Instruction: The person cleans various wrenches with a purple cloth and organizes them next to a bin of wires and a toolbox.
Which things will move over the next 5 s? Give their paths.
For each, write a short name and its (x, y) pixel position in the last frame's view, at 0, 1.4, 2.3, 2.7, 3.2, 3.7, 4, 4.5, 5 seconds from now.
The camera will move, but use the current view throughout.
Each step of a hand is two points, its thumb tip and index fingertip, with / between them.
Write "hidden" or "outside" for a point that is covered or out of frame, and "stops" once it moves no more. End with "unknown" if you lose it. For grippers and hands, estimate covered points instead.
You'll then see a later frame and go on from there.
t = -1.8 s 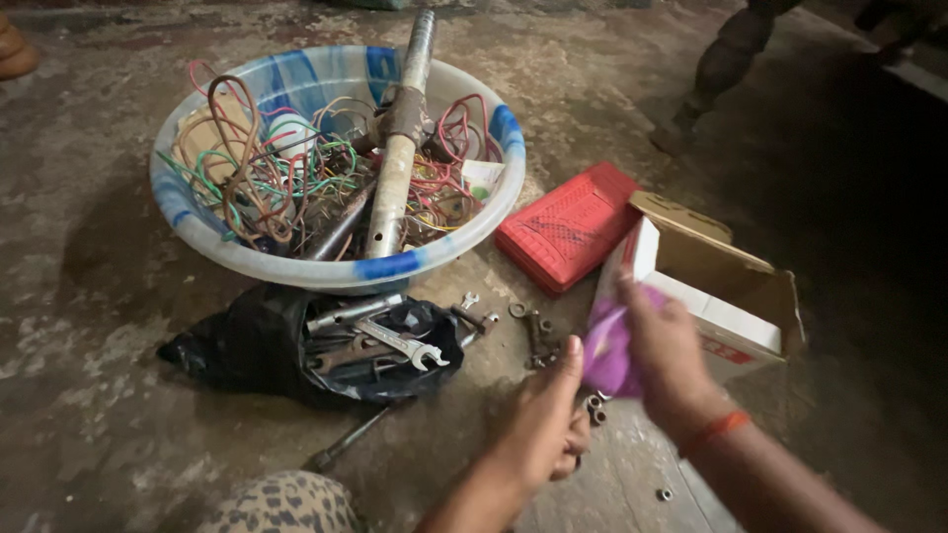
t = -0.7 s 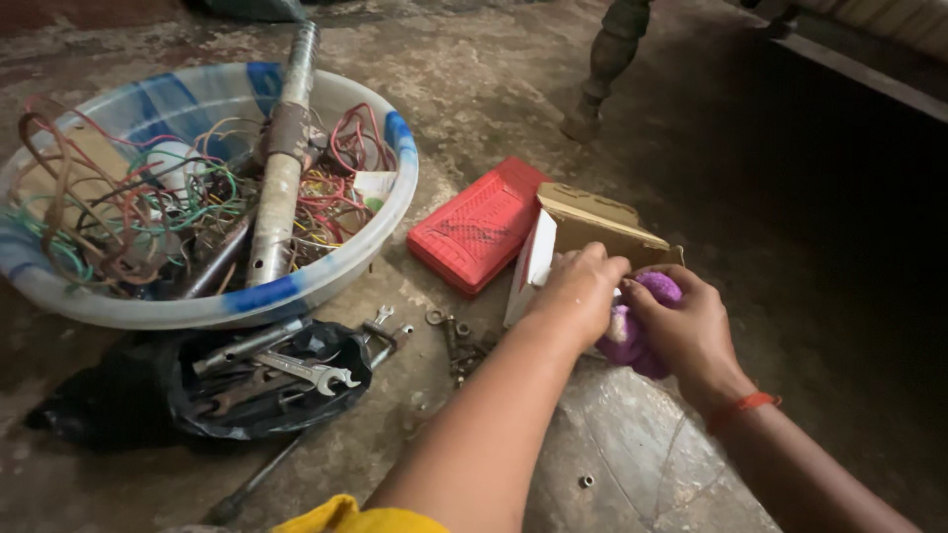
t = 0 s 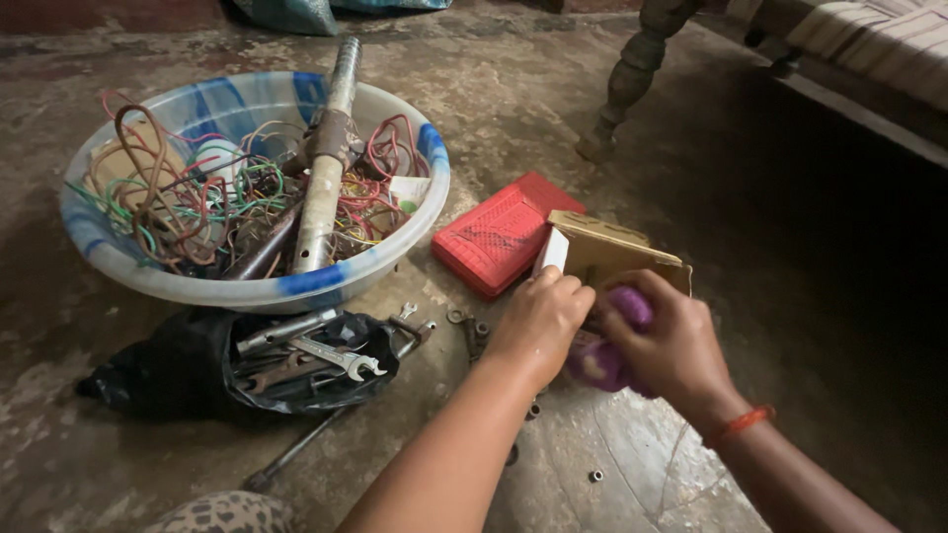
purple cloth: (610, 341) (533, 398) (462, 362) (480, 404) (503, 382) (649, 303) (678, 279) (651, 296) (508, 370)
handful of metal bolts: hidden (502, 348) (457, 364) (435, 371) (432, 331) hidden hidden hidden hidden
left hand: (565, 311)/(580, 308) (506, 378)/(472, 322) (420, 358)/(482, 344) (398, 360)/(432, 341) (453, 333)/(452, 317) (599, 264)/(571, 247) (626, 256)/(602, 256) (629, 266)/(646, 270) (454, 355)/(463, 341)
right hand: (605, 310)/(611, 283) (518, 370)/(535, 361) (445, 364)/(459, 342) (463, 389)/(470, 365) (489, 365)/(490, 346) (631, 319)/(627, 271) (643, 283)/(664, 255) (638, 310)/(650, 278) (513, 385)/(499, 348)

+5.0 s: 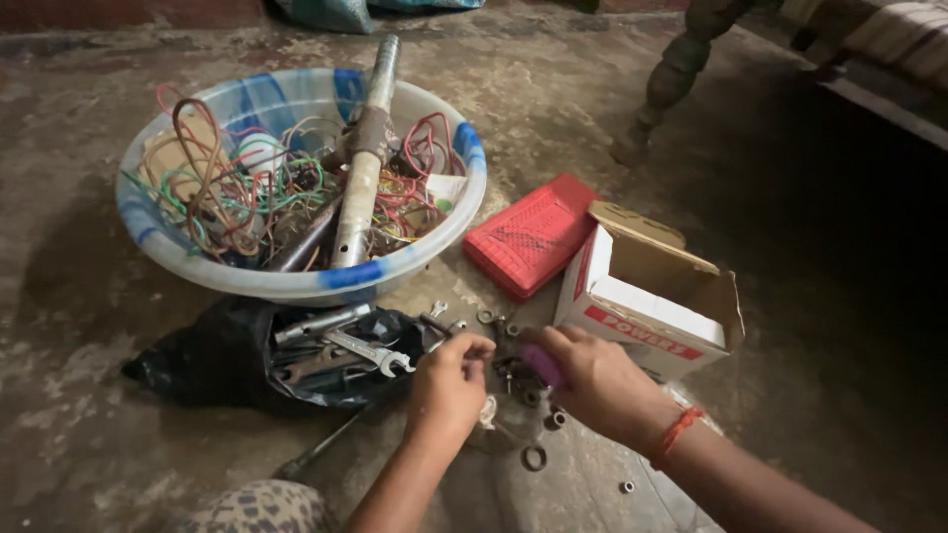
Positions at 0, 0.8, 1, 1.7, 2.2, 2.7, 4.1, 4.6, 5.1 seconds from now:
purple cloth: (544, 366) (541, 345) (547, 352) (523, 352) (573, 336) (545, 357) (732, 302) (675, 299) (508, 319)
handful of metal nuts and bolts: (511, 370) (513, 363) (513, 355) (525, 370) (533, 382) (522, 376) (680, 264) hidden hidden
left hand: (488, 349)/(497, 335) (508, 372)/(515, 337) (511, 367)/(517, 343) (490, 325)/(524, 319) (521, 354)/(541, 352) (494, 333)/(527, 332) (693, 270)/(675, 255) (584, 280)/(592, 262) (468, 353)/(478, 321)
right hand: (549, 380)/(535, 344) (539, 362)/(530, 317) (543, 370)/(540, 339) (524, 373)/(512, 317) (565, 318)/(557, 319) (546, 369)/(523, 332) (714, 259)/(716, 260) (648, 286)/(656, 260) (499, 327)/(501, 309)

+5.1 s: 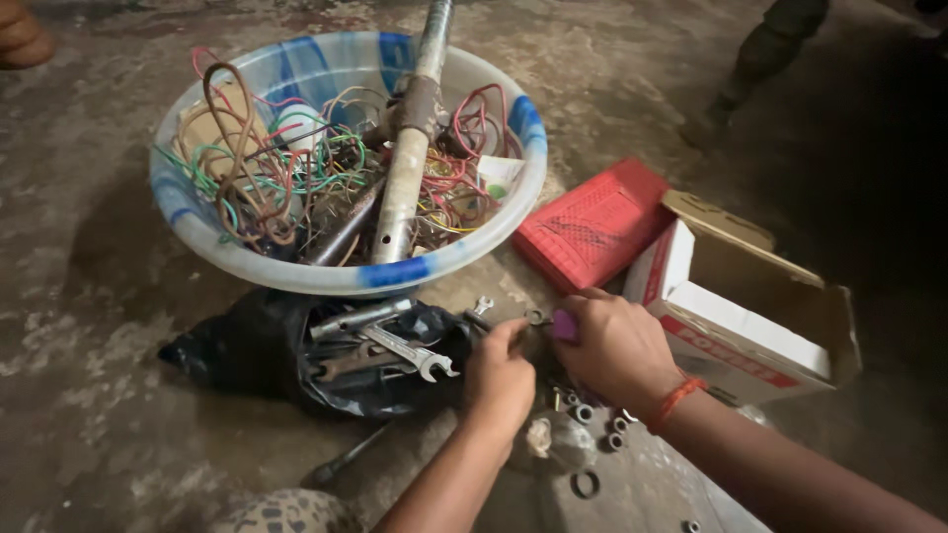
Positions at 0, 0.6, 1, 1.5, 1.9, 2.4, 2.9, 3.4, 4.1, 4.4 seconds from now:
purple cloth: (564, 327) (569, 317) (631, 308) (622, 353) (568, 361) (583, 371) (570, 353) (618, 377) (603, 368) (636, 374)
handful of dark bolts and nuts: hidden hidden (554, 359) (543, 389) hidden hidden hidden hidden hidden (584, 338)
left hand: (514, 358)/(525, 323) (544, 320)/(549, 312) (539, 330)/(556, 330) (567, 368)/(570, 356) (498, 310)/(564, 324) (549, 331)/(570, 332) (539, 344)/(551, 320) (580, 346)/(590, 331) (575, 344)/(582, 334) (599, 347)/(600, 328)
right hand: (554, 335)/(556, 315) (556, 323)/(568, 307) (584, 276)/(626, 260) (605, 353)/(637, 301) (545, 396)/(556, 325) (572, 384)/(572, 346) (579, 408)/(571, 328) (600, 381)/(590, 344) (593, 396)/(590, 346) (633, 346)/(615, 342)

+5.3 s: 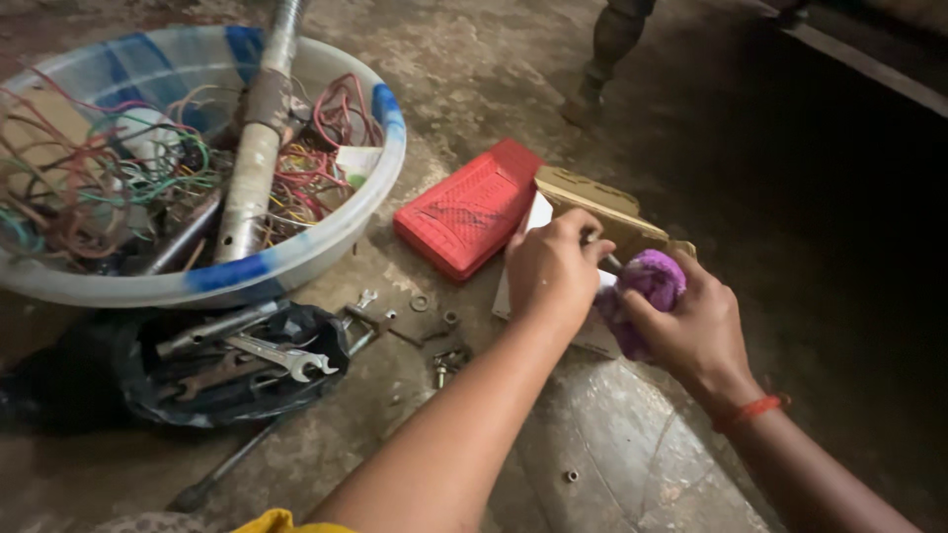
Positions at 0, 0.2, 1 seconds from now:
purple cloth: (646, 296) (649, 294) (606, 294)
handful of dark bolts and nuts: (604, 256) (582, 232) hidden
left hand: (611, 237)/(596, 231) (606, 234)/(574, 220) (509, 289)/(499, 244)
right hand: (629, 297)/(648, 258) (630, 297)/(646, 261) (583, 295)/(597, 254)

